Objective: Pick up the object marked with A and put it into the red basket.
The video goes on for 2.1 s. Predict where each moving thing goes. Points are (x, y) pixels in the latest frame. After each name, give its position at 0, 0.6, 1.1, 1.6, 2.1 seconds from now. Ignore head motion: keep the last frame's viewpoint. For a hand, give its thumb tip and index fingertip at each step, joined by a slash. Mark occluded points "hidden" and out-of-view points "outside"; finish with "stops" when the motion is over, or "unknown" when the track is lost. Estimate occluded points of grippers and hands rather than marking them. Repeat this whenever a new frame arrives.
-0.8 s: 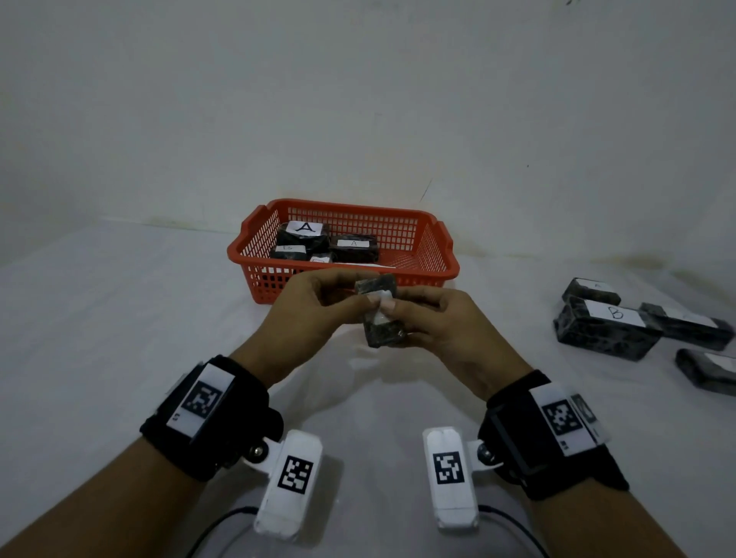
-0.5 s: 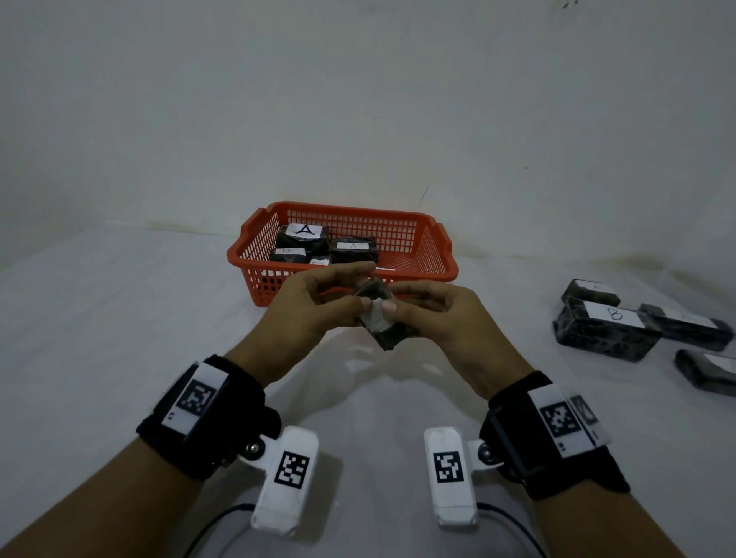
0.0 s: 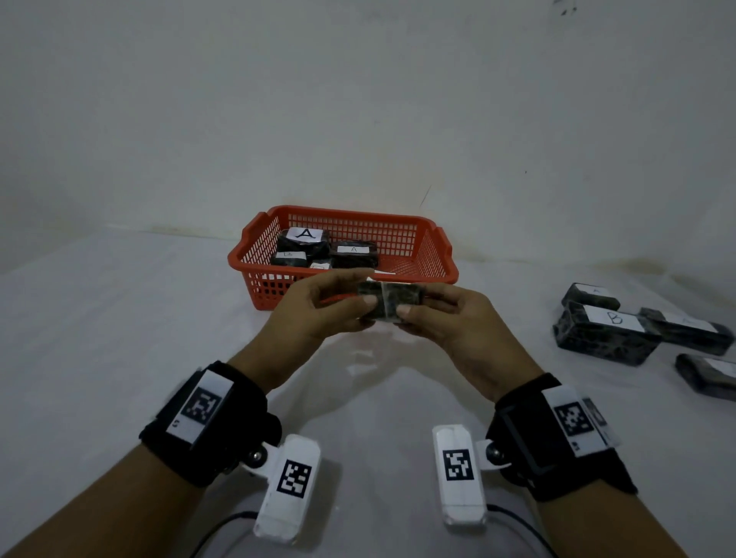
left hand: (370, 302)/(374, 276) (362, 308)/(370, 275) (370, 304)/(375, 275) (365, 302)/(377, 290) (357, 296)/(372, 301)

